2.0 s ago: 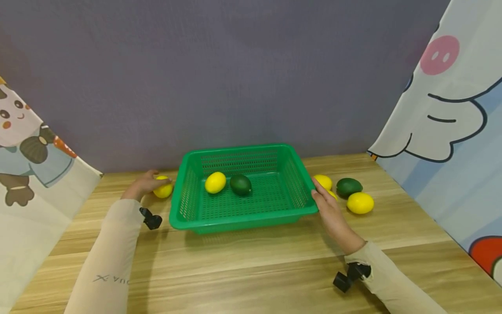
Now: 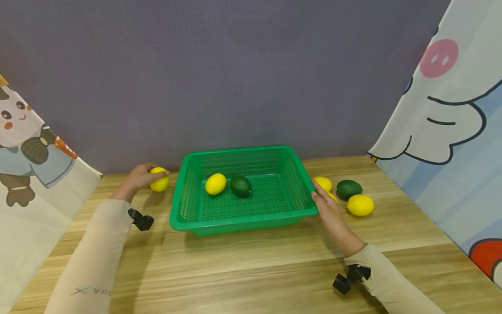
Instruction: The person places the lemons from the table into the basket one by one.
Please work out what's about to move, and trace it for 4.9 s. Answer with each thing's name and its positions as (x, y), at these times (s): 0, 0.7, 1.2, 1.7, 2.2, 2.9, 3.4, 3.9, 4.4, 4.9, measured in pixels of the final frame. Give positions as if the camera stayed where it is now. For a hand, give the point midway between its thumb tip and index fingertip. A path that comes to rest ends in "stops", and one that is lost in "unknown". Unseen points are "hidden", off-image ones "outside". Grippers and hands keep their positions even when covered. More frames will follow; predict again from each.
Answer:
yellow lemon: (158, 180) (161, 172) (162, 172) (166, 170) (175, 169) (186, 170) (196, 165) (203, 162) (212, 159) (220, 161)
left hand: (164, 172) (167, 164) (167, 163) (173, 160) (182, 160) (193, 160) (204, 155) (212, 151) (221, 150) (228, 153)

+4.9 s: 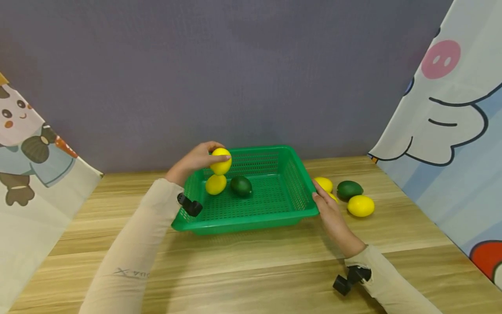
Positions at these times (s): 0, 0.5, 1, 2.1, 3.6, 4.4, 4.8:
yellow lemon: (220, 161) (224, 165) (226, 176) (223, 195) (217, 201) stops
left hand: (229, 153) (231, 157) (235, 170) (235, 193) (234, 187) (207, 154) (188, 150)

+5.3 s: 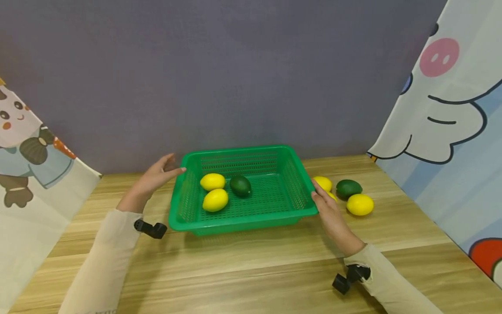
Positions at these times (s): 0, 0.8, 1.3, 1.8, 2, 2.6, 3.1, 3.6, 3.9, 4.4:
yellow lemon: (332, 197) (332, 197) (332, 197) (332, 197) (332, 197) (332, 197) (332, 197) (322, 200) stops
left hand: (179, 160) (189, 177) stops
right hand: (316, 185) (316, 186) (316, 186) (316, 185) (316, 186) (329, 182) (322, 193) (323, 200) stops

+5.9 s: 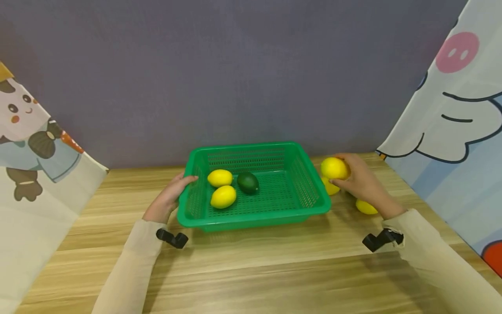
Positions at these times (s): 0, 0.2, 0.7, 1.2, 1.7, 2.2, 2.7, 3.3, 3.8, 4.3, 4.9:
yellow lemon: (334, 169) (328, 165) (305, 165) (289, 177) (280, 189) (279, 199) (279, 204) stops
right hand: (337, 170) (331, 166) (307, 166) (290, 179) (281, 191) (279, 200) (282, 205) (281, 205) (283, 182) (317, 167) (349, 169)

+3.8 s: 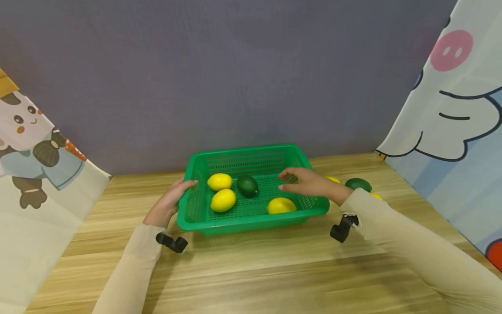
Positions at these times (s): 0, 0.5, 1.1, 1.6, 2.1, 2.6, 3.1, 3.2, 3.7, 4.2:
dark green lime: (358, 186) (358, 186) (358, 186) (358, 186) (354, 188) (352, 186) (353, 183) (353, 183) (355, 174) (353, 169)
right hand: (282, 184) (314, 168) (347, 170) (354, 176) (351, 183) (350, 188) (350, 186) (351, 185) (353, 177) (349, 171)

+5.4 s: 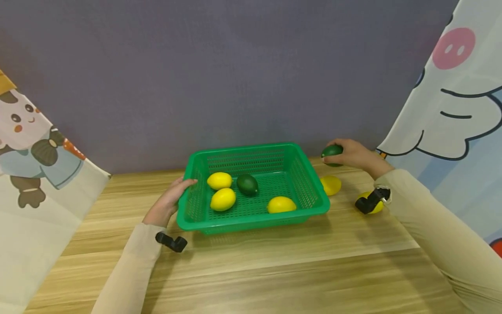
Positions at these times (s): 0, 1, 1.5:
dark green lime: (333, 155) (297, 147) (280, 150)
right hand: (328, 155) (291, 147) (276, 149)

